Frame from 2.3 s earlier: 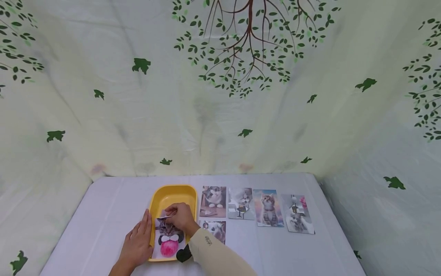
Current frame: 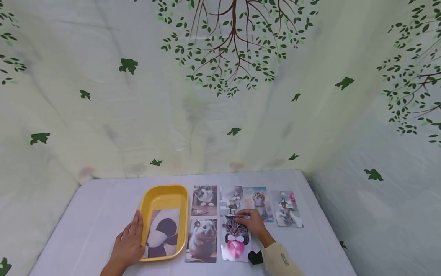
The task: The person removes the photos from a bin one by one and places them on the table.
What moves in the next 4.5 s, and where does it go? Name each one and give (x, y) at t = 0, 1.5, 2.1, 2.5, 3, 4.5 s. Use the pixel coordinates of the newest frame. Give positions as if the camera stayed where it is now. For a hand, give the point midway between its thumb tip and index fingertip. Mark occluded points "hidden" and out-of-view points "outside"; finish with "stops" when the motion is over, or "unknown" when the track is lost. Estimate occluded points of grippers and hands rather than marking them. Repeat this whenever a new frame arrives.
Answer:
photo of black-and-white panda figure: (163, 233) (163, 233) (163, 233) (161, 229) (162, 229) (225, 212)
right hand: (229, 217) (188, 206) (153, 211) (154, 210) (154, 213) (216, 186)

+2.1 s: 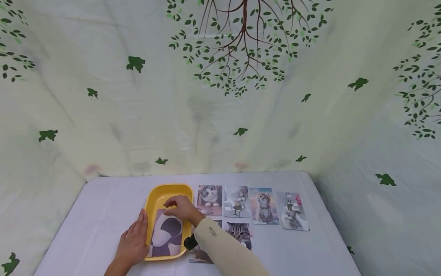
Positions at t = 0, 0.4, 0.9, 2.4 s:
photo of black-and-white panda figure: (167, 233) (167, 231) (168, 232) (234, 217)
right hand: (158, 210) (159, 209) (159, 211) (222, 187)

